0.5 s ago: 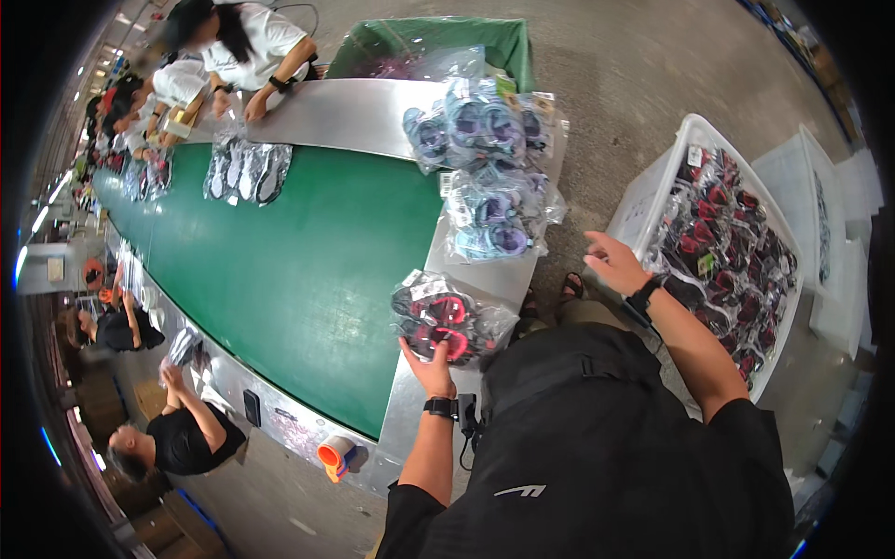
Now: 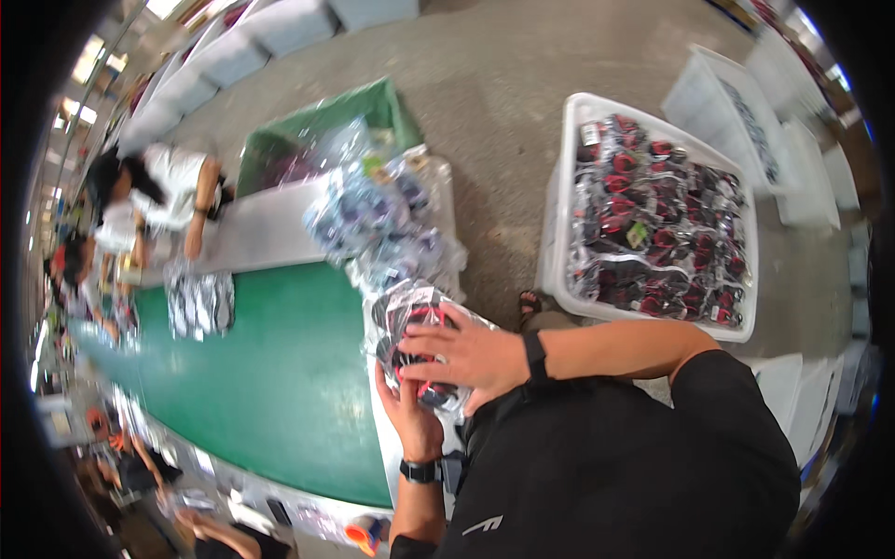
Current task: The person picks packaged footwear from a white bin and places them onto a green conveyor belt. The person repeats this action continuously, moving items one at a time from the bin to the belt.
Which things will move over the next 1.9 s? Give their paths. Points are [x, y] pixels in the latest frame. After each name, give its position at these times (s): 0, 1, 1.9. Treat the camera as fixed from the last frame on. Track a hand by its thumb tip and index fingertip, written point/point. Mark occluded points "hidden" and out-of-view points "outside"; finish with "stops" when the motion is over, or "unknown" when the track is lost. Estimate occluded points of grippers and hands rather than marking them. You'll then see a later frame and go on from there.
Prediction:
bagged black and red shoes: [420, 347] [603, 150] [579, 171]
left hand: [408, 375]/[381, 360] [434, 374]/[422, 367] [457, 410]/[439, 405]
right hand: [471, 406]/[413, 369] [606, 144]/[622, 152] [570, 167]/[590, 159]

